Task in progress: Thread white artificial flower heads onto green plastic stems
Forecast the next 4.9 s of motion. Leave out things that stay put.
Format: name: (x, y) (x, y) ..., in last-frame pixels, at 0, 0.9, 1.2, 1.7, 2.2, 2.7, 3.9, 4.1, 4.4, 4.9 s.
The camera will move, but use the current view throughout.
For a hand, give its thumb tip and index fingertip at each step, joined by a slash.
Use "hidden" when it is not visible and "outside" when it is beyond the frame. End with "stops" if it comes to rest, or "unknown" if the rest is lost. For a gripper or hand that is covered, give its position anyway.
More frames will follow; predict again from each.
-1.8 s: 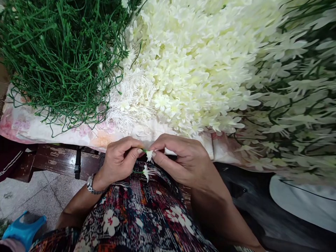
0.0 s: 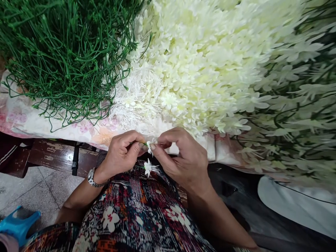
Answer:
green stem with white flowers: (149, 154) (148, 154) (148, 154) (149, 153) (149, 152) (149, 151) (149, 150) (146, 149) (141, 146) (141, 147)
left hand: (141, 143)/(145, 148) (141, 142)/(144, 147) (141, 143)/(146, 147) (143, 143)/(147, 146) (143, 145)/(148, 147) (142, 144)/(148, 148) (140, 144)/(147, 146) (138, 142)/(144, 144) (133, 139)/(141, 142) (133, 142)/(139, 144)
right hand: (155, 146)/(158, 143) (156, 151)/(145, 147) (157, 149)/(148, 146) (157, 149)/(154, 148) (156, 149)/(151, 149) (153, 146)/(150, 146) (156, 146)/(153, 146) (154, 145)/(151, 146) (151, 144)/(145, 144) (153, 147)/(146, 144)

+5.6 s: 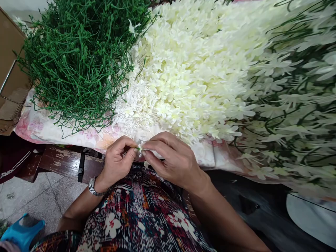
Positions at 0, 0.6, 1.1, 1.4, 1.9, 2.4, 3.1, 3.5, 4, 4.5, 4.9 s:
green stem with white flowers: (141, 153) (141, 150) (142, 152) (143, 152) (140, 149) (141, 151) (141, 149) (141, 148) (139, 150) (141, 154) (143, 159)
left hand: (136, 149)/(138, 150) (135, 149)/(138, 149) (140, 148)/(140, 151) (138, 147)/(140, 151) (138, 147)/(140, 153) (138, 149)/(140, 153) (138, 147)/(141, 152) (139, 147)/(141, 154) (135, 148)/(135, 151) (140, 152)/(139, 159) (142, 154)/(139, 163)
right hand: (148, 151)/(143, 149) (148, 150)/(142, 148) (148, 151)/(144, 149) (148, 149)/(143, 148) (145, 151)/(141, 150) (146, 152)/(143, 152) (146, 149)/(143, 149) (145, 149)/(142, 149) (156, 153)/(154, 145) (147, 159)/(142, 156) (149, 160)/(144, 159)

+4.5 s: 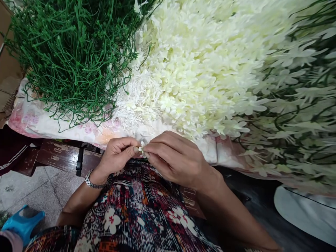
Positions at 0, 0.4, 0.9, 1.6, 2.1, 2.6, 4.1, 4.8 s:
left hand: (142, 148)/(140, 155) (144, 150)/(140, 159) (144, 151)/(138, 159) (142, 148)/(141, 155) (144, 152)/(142, 158) (143, 152)/(143, 160) (136, 149)/(142, 151) (134, 148)/(138, 155)
right hand: (149, 155)/(144, 152) (151, 156)/(145, 155) (152, 157)/(146, 157) (149, 152)/(146, 154) (151, 155)/(144, 153) (152, 153)/(149, 154) (148, 148)/(143, 149) (147, 147)/(143, 149)

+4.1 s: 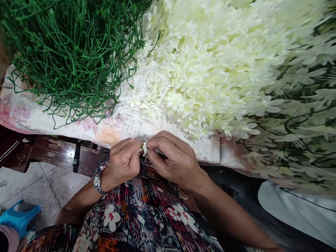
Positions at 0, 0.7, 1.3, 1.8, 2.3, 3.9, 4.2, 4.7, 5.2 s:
green stem with white flowers: (145, 148) (144, 146) (139, 150) (140, 154) (143, 147) (144, 154) (152, 147) hidden hidden
left hand: (138, 148)/(145, 151) (136, 148)/(141, 155) (137, 149)/(137, 159) (139, 152)/(142, 157) (141, 146)/(143, 154) (134, 145)/(131, 148) (136, 133)/(138, 129) (142, 135)/(146, 128) (123, 135)/(130, 131)
right hand: (152, 148)/(147, 150) (151, 147)/(146, 149) (156, 159)/(154, 150) (148, 157)/(146, 156) (150, 147)/(147, 150) (163, 167)/(156, 148) (175, 152)/(165, 150) unknown

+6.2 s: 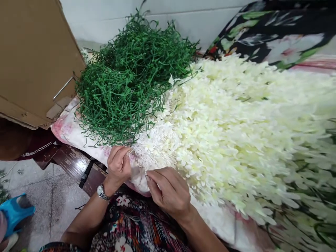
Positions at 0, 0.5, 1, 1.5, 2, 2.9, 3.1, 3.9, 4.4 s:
bare green plastic stem: hidden hidden (109, 127) (99, 136) (84, 150) (144, 182) (142, 185) (140, 170) (152, 169)
left hand: (126, 154)/(132, 149) (106, 139)/(107, 132) (111, 129)/(111, 122) (98, 135)/(99, 128) (80, 150)/(81, 146) (138, 183)/(146, 181) (140, 186)/(151, 184) (144, 171)/(148, 173) (156, 171)/(161, 173)
right hand: (150, 177)/(147, 173) (155, 173)/(150, 170) (156, 168)/(152, 166) (155, 173)/(151, 172) (155, 174)/(152, 173) (154, 191)/(148, 191) (149, 192)/(144, 191) (173, 162)/(173, 167) (186, 174)/(184, 175)

